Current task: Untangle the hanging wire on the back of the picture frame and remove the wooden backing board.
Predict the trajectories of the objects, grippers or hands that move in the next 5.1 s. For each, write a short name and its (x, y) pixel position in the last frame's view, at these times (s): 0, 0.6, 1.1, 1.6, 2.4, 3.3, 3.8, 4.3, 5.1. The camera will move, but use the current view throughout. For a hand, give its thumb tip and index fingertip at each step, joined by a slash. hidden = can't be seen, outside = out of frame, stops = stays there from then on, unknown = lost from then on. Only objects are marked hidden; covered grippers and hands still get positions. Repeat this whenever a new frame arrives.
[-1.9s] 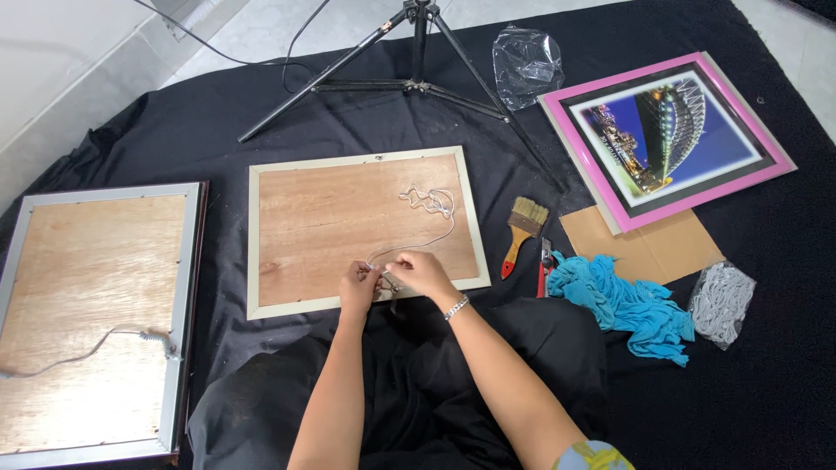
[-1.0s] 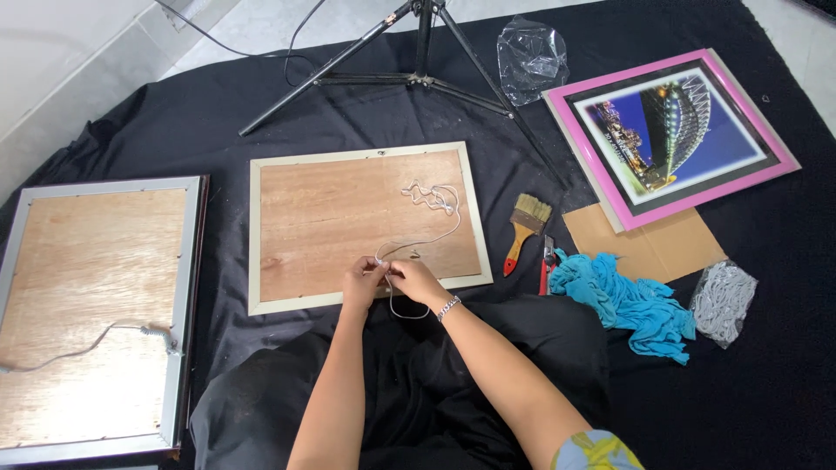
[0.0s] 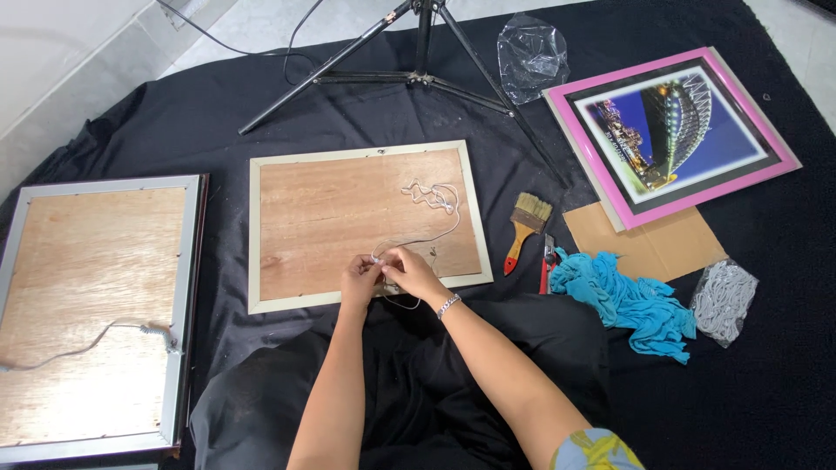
right hand: (381, 269)/(386, 258) (390, 266)/(392, 265) (382, 273)/(392, 277) (403, 239)/(410, 250) (395, 275)/(397, 269) (388, 267)/(394, 260) (390, 261)/(393, 258) (390, 262)/(387, 258) (475, 198)/(469, 212)

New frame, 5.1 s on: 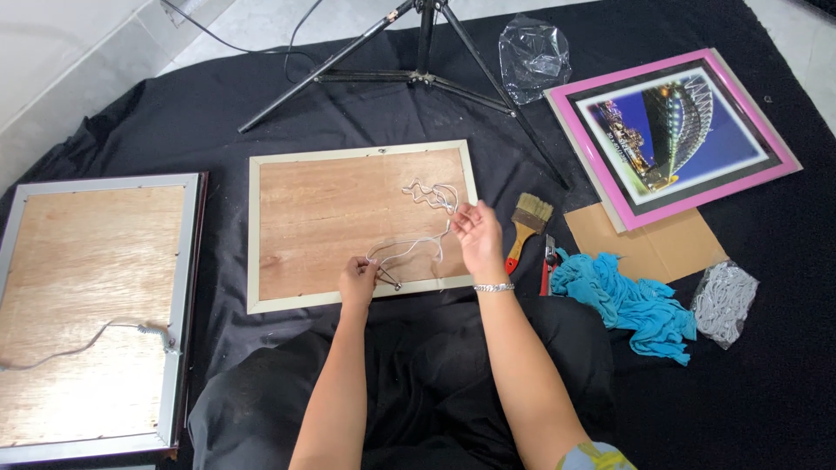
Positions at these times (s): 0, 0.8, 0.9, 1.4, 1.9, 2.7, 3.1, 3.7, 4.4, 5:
right hand: (477, 200)/(471, 215) (386, 269)/(387, 264) (384, 274)/(385, 268) (383, 270)/(387, 260) (387, 258)/(392, 259) (391, 258)/(392, 264) (440, 220)/(438, 227) (408, 249)/(411, 236) (383, 274)/(380, 269) (390, 269)/(389, 264)

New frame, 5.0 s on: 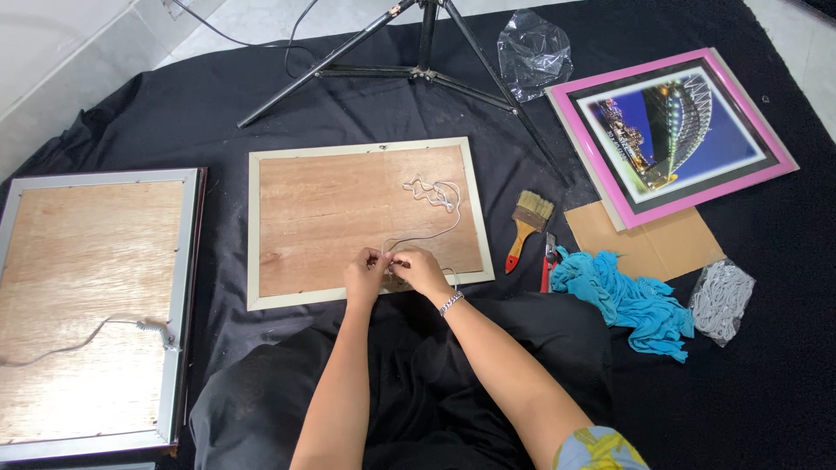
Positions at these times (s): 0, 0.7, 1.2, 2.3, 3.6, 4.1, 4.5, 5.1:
left hand: (390, 255)/(385, 260) (382, 254)/(378, 260) (381, 253)/(377, 261) (371, 254)/(369, 264) (382, 254)/(383, 261) (380, 252)/(378, 260) (372, 253)/(369, 263) (369, 253)/(367, 264)
right hand: (389, 265)/(388, 261) (383, 269)/(384, 259) (388, 263)/(390, 267) (439, 256)/(443, 257) (383, 254)/(386, 263) (380, 270)/(390, 270) (404, 235)/(408, 251) (437, 214)/(437, 232)

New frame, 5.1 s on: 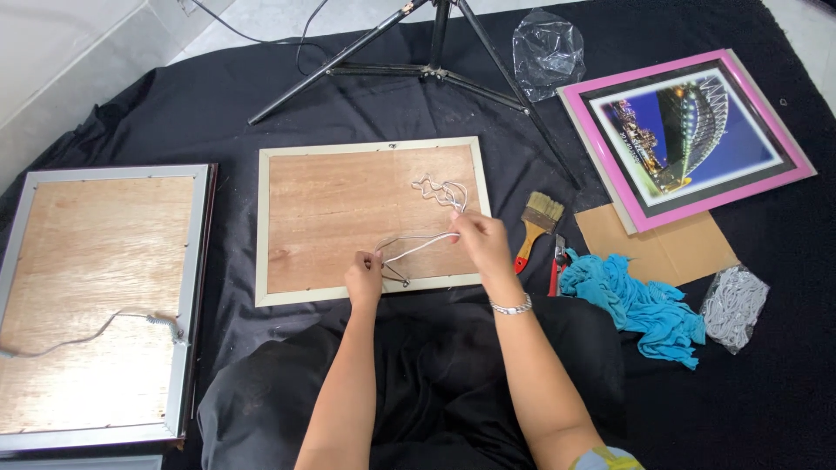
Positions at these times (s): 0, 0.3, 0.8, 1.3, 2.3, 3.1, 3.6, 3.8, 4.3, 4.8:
left hand: (378, 253)/(375, 264) (378, 253)/(374, 263) (398, 253)/(396, 258) (391, 251)/(389, 257) (380, 253)/(378, 261) (395, 255)/(392, 259) (394, 255)/(391, 260) (395, 255)/(393, 260) stops
right hand: (449, 215)/(448, 233) (422, 243)/(423, 251) (392, 270)/(397, 266) (394, 260)/(398, 258) (441, 223)/(433, 244) (392, 271)/(390, 264) (395, 264)/(396, 262) (393, 265)/(395, 258) (396, 260)/(397, 257) (401, 260)/(408, 263)

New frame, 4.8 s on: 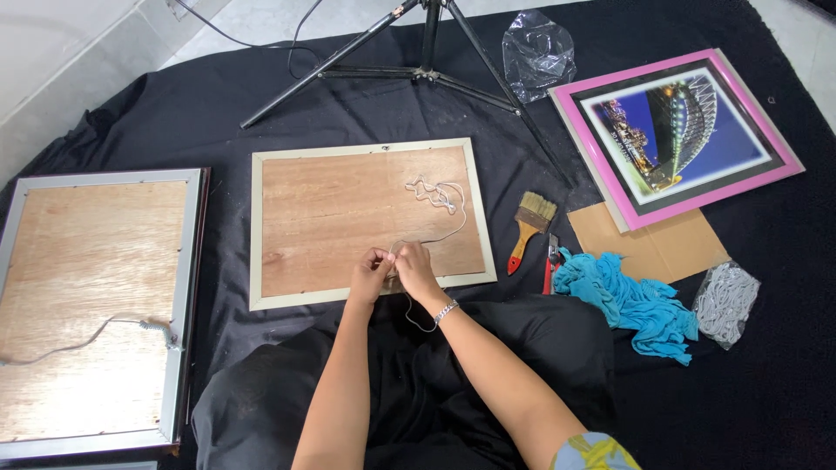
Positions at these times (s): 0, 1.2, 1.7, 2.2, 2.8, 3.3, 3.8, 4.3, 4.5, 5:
left hand: (393, 255)/(392, 258) (371, 254)/(370, 259) (375, 249)/(378, 254) (386, 250)/(387, 252) (380, 251)/(382, 256) (375, 252)/(381, 257) (368, 252)/(373, 258) (367, 252)/(371, 256) (370, 251)/(373, 254) (375, 249)/(378, 253)
right hand: (394, 259)/(402, 262) (456, 206)/(448, 214) (392, 262)/(394, 258) (387, 259)/(387, 252) (384, 263)/(387, 255) (395, 244)/(397, 260) (422, 240)/(435, 253) (444, 261)/(440, 261) (399, 286)/(399, 285) (391, 275)/(389, 268)

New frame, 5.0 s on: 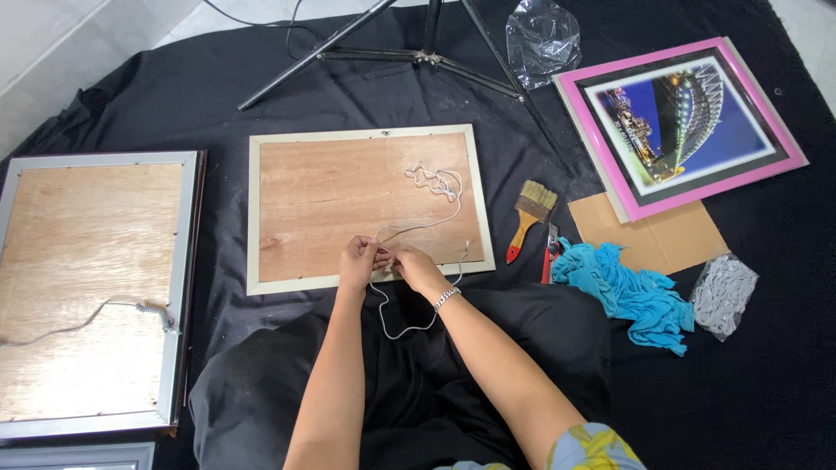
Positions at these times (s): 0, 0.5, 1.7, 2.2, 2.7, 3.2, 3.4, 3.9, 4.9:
white hanging cord: (418, 227) (418, 228) (416, 232) (413, 233) (425, 232) (390, 242) (410, 224) (562, 183) (523, 184)
left hand: (374, 239)/(377, 243) (372, 239)/(375, 243) (361, 254)/(357, 251) (354, 252)/(343, 244) (393, 259)/(383, 246) (253, 257)/(271, 239) (321, 249)/(313, 238) (383, 275)/(373, 259) (390, 285)/(387, 272)
right hand: (391, 265)/(388, 258) (392, 268)/(394, 262) (455, 216)/(455, 220) (552, 202)/(556, 192) (413, 277)/(410, 232) (405, 261)/(404, 258) (436, 213)/(430, 211) (630, 159)/(633, 149) (472, 242)/(472, 236)

